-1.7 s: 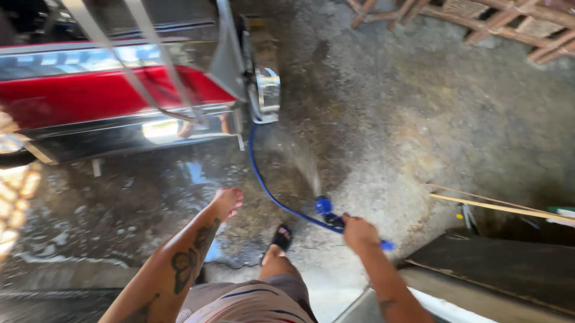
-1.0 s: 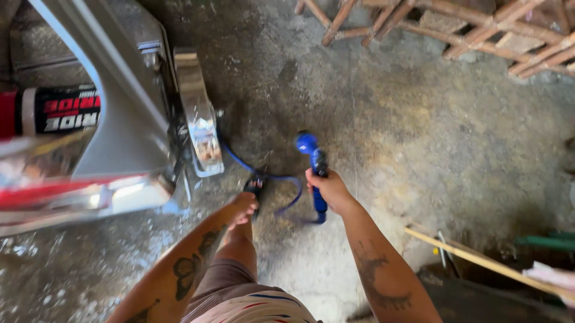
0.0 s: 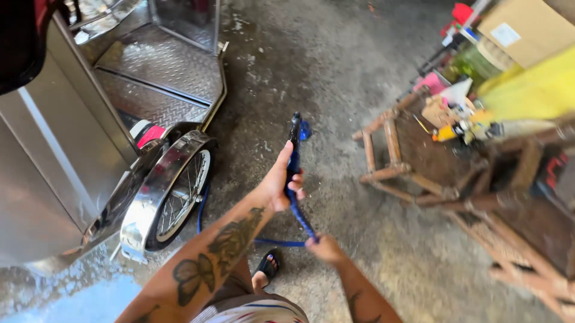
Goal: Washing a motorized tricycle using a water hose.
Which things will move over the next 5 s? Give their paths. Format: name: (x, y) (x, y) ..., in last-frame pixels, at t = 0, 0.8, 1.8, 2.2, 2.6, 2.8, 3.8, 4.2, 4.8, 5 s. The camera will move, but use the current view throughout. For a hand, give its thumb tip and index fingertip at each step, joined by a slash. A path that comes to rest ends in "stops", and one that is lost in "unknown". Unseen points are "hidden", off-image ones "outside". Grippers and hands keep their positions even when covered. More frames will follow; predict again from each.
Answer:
blue water hose with spray nozzle: (295, 148) (275, 1) (234, 9) (237, 29) (231, 33) (232, 35) (237, 33) (229, 30) (225, 28) (223, 28)
left hand: (285, 141)/(297, 171) (279, 18)/(290, 36) (263, 44)/(255, 42) (232, 97)/(229, 99) (208, 89)/(208, 91) (209, 86)/(210, 87) (194, 73)/(195, 73) stops
right hand: (309, 237)/(313, 237) (338, 12)/outside (240, 27)/(240, 36) (250, 32)/(255, 30) (247, 32)/(247, 31) (245, 33)/(245, 31) (252, 28)/(250, 22) (244, 27)/(244, 20) (240, 25)/(239, 19) (240, 24)/(239, 18)

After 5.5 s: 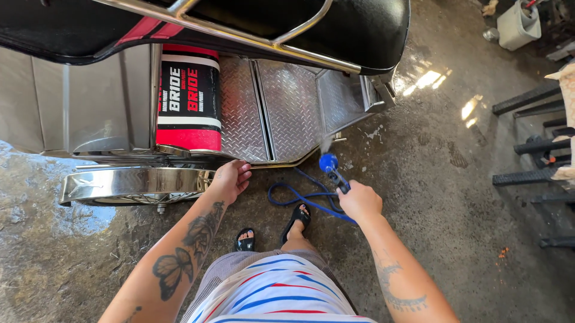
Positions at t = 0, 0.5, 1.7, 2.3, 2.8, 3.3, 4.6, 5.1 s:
blue water hose with spray nozzle: (335, 174) (320, 194) (302, 171) (311, 162) (309, 160) (311, 157) (355, 161) (342, 161)
left hand: (240, 162)/(245, 163) (243, 164)/(246, 164) (219, 152)/(222, 152) (227, 155)/(230, 154) (227, 159)/(230, 156) (226, 159)/(230, 156) (245, 155)/(248, 153) (253, 155)/(256, 154)
right hand: (338, 190)/(347, 193) (329, 208)/(337, 205) (308, 191)/(312, 192) (319, 178)/(323, 174) (320, 180)/(323, 174) (320, 178)/(321, 171) (352, 177)/(364, 177) (342, 175)/(356, 173)

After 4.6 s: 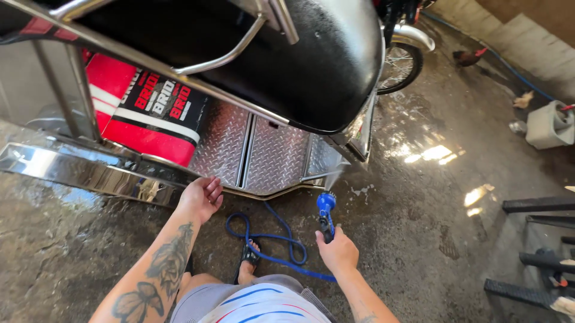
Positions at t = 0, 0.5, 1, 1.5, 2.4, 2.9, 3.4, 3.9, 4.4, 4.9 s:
blue water hose with spray nozzle: (325, 216) (310, 212) (320, 206) (318, 201) (325, 218) (322, 225) (320, 228) (317, 229) (296, 245) (299, 240)
left hand: (209, 178)/(213, 177) (218, 180)/(224, 180) (221, 187)/(225, 187) (225, 191)/(227, 188) (224, 191)/(228, 190) (226, 191)/(229, 192) (225, 193)/(229, 192) (227, 192)/(230, 192) (223, 187)/(227, 187) (221, 190)/(225, 191)
right hand: (316, 233)/(331, 237) (306, 228)/(323, 230) (310, 223)/(330, 224) (311, 218)/(328, 221) (318, 233)/(329, 240) (318, 241)/(327, 244) (315, 240)/(325, 248) (313, 242)/(323, 249) (292, 261)/(306, 269) (292, 258)/(306, 267)

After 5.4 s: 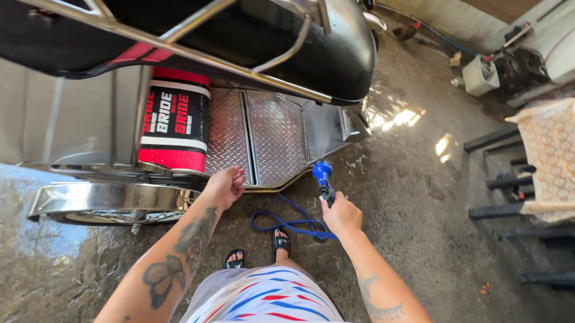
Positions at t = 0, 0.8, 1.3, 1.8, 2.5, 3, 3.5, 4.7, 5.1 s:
blue water hose with spray nozzle: (324, 184) (321, 194) (316, 202) (335, 212) (364, 157) (413, 102) outside outside outside
left hand: (236, 168)/(237, 168) (203, 141)/(206, 140) (217, 144)/(222, 142) (275, 160)/(279, 161) (336, 114)/(340, 106) (322, 57)/(323, 50) outside outside outside
right hand: (322, 199)/(335, 202) (318, 208)/(329, 211) (312, 217)/(324, 219) (327, 219)/(317, 225) (358, 167)/(350, 181) (409, 114)/(399, 129) outside outside outside

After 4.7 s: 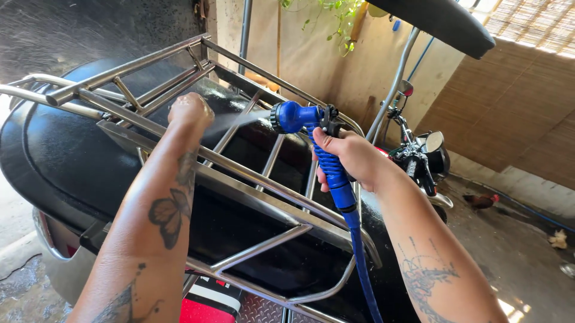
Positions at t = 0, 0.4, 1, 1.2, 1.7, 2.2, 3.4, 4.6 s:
blue water hose with spray nozzle: (314, 121) (322, 116) (323, 112) (325, 113) (348, 109) (388, 132) (471, 221) outside
left hand: (207, 119)/(200, 113) (209, 99)/(193, 97) (222, 151)/(215, 157) (222, 151)/(216, 158) (218, 150)/(213, 156) (229, 133)/(227, 131) (330, 183)/(327, 183) (332, 262)/(342, 256)
right hand: (315, 128)/(318, 158) (323, 126)/(318, 153) (326, 123)/(320, 152) (327, 124)/(320, 154) (344, 121)/(344, 151) (385, 145)/(384, 169) (467, 230)/(463, 250) outside

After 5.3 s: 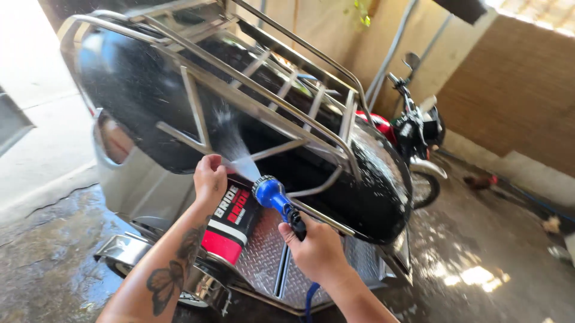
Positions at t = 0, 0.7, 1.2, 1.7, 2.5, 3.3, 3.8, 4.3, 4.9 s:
blue water hose with spray nozzle: (283, 205) (213, 222) (202, 233) (229, 265) (276, 276) (282, 281) outside outside (432, 283)
left hand: (220, 164)/(218, 157) (176, 173)/(182, 175) (181, 178)/(184, 179) (194, 202)/(200, 202) (232, 181)/(228, 175) (254, 200)/(273, 208) (309, 273)/(313, 276) (344, 296)/(345, 290) (345, 261)/(350, 249)
right hand: (282, 224)/(289, 222) (209, 240)/(228, 236) (199, 256)/(217, 249) (230, 286)/(245, 278) (267, 298)/(276, 293) (278, 300)/(290, 299) outside outside (434, 293)/(436, 300)

